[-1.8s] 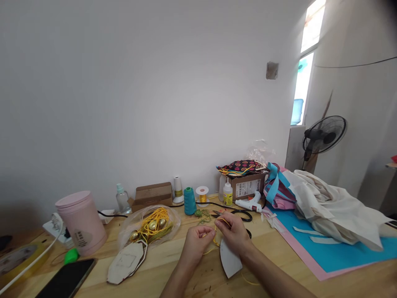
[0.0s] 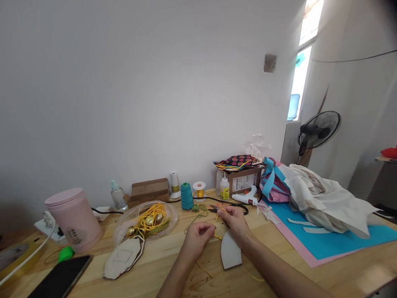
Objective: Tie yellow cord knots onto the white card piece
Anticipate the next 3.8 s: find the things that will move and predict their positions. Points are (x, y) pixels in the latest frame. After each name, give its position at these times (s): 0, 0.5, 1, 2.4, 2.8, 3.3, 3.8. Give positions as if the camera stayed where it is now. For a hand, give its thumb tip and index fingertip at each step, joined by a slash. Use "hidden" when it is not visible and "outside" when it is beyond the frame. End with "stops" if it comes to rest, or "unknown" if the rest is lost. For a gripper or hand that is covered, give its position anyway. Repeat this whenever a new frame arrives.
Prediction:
yellow cord: (216, 229) (214, 230) (212, 229) (209, 225) (210, 225) (209, 224) (208, 221)
left hand: (216, 227)/(218, 231) (213, 228)/(217, 236) (212, 226)/(213, 228) (212, 224)/(213, 232) (211, 223)/(214, 223) (210, 222)/(211, 221) (211, 223)/(208, 214)
right hand: (217, 210)/(221, 217) (215, 211)/(218, 219) (217, 208)/(219, 219) (214, 228)/(208, 230) (213, 224)/(211, 222) (212, 224)/(210, 224) (211, 223)/(207, 224)

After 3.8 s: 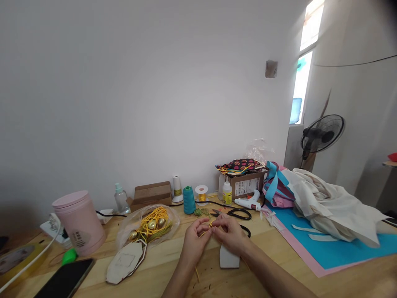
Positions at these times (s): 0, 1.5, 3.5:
left hand: (214, 228)/(210, 219) (213, 229)/(215, 229) (212, 225)/(216, 226)
right hand: (214, 227)/(210, 228) (219, 227)/(218, 230) (216, 220)/(214, 225)

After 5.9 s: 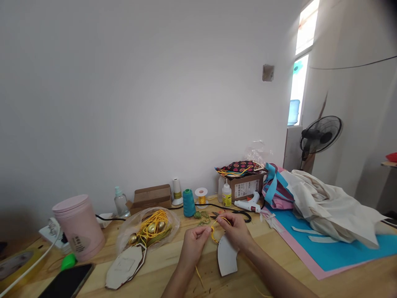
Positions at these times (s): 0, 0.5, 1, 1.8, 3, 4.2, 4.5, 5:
yellow cord: (213, 229) (216, 230) (215, 230) (214, 238) (215, 231) (217, 239) (216, 238) (212, 242)
right hand: (218, 217)/(215, 220) (219, 217)/(216, 221) (219, 220)/(217, 225) (223, 211)/(221, 223) (219, 223)/(213, 221) (225, 223)/(222, 226) (222, 226)/(218, 223) (218, 236)/(213, 232)

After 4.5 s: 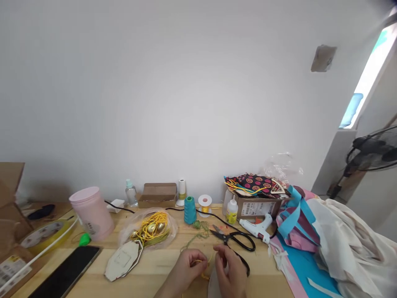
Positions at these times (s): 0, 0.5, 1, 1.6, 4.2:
right hand: (218, 254)/(214, 248) (211, 260)/(207, 254) (213, 257)/(209, 260) (208, 263)/(206, 260) unknown

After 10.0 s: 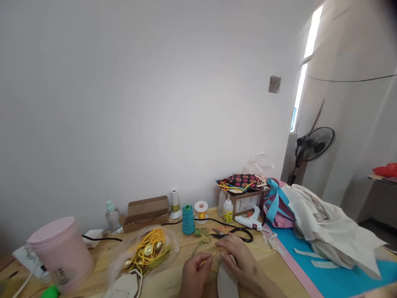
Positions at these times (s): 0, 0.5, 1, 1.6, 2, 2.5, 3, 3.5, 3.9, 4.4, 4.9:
yellow cord: (215, 255) (216, 260) (217, 260) (213, 257) (215, 258) (213, 258) (213, 261) (215, 263) (214, 262) (217, 267) (217, 262)
left hand: (212, 257)/(214, 259) (218, 260)/(220, 263) (218, 262)/(221, 265) (217, 258)/(220, 263) (217, 258)/(219, 261) (215, 259)/(215, 258) (216, 262)/(212, 251) (216, 264)/(213, 251) (216, 263)/(212, 251) (218, 265)/(215, 254) (215, 263)/(211, 254)
right hand: (227, 252)/(219, 244) (224, 247)/(225, 254) (225, 248)/(220, 257) (218, 263)/(211, 256) (221, 259)/(217, 261) (219, 260)/(215, 262) (218, 260)/(215, 267) (221, 263)/(215, 268) (219, 262)/(216, 264) (225, 271)/(221, 271) (229, 256)/(229, 260)

